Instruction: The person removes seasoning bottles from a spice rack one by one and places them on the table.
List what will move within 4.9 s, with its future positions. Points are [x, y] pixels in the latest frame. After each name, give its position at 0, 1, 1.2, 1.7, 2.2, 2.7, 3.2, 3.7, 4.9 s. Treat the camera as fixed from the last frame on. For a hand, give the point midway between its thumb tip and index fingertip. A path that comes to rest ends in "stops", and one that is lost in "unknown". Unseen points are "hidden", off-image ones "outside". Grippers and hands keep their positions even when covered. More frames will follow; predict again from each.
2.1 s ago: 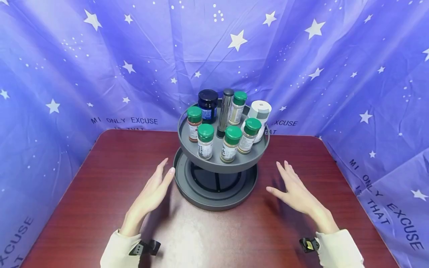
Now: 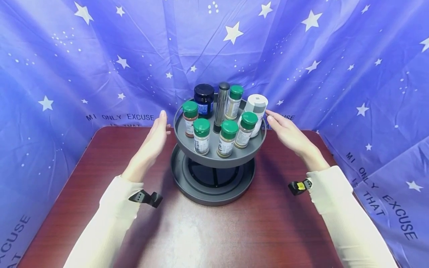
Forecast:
left hand: [169, 113] [182, 101] [184, 100] [190, 102] stops
right hand: [272, 113] [266, 119] [266, 120] [266, 122] [267, 119] [275, 99] [260, 81] [239, 87] [239, 106]

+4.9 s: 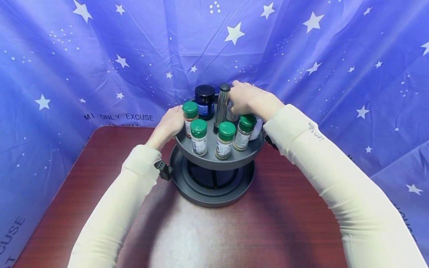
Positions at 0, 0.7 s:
right hand: [240, 107] [236, 95]

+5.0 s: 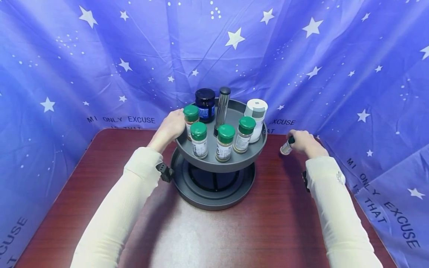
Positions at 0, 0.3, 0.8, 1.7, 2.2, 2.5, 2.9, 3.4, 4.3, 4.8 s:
right hand: [296, 141] [298, 143] [297, 149] [299, 147] [298, 140] [301, 133] [305, 128] [310, 115] [293, 108] [282, 106]

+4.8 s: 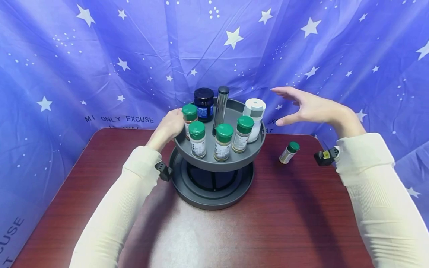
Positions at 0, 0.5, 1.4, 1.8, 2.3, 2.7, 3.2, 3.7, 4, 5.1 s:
white salt shaker with gray top: [253, 118] [253, 118] [253, 118] [252, 120] [253, 119] [256, 119] [260, 107] [268, 105] [273, 105] [297, 110]
right hand: [280, 105] [270, 106] [251, 115] [252, 112] [253, 115] [255, 113] [263, 99] [269, 92] [275, 92] [303, 99]

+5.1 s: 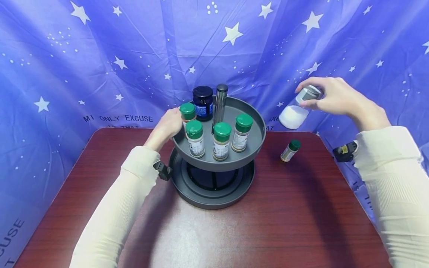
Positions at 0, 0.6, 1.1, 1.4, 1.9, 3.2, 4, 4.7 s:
white salt shaker with gray top: [299, 107] [305, 120] [314, 126] [318, 129] [318, 134] [308, 147] [304, 152] [304, 152]
right hand: [304, 96] [309, 111] [319, 118] [326, 121] [327, 127] [313, 143] [311, 147] [311, 147]

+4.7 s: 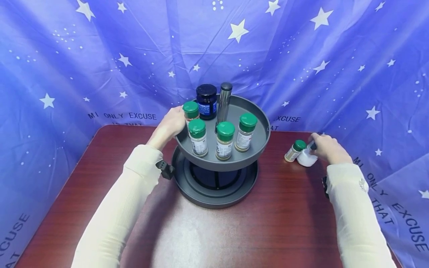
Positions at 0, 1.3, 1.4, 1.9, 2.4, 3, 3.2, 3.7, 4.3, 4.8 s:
right hand: [316, 148] [320, 138] [321, 135] [316, 118] [310, 109] unknown

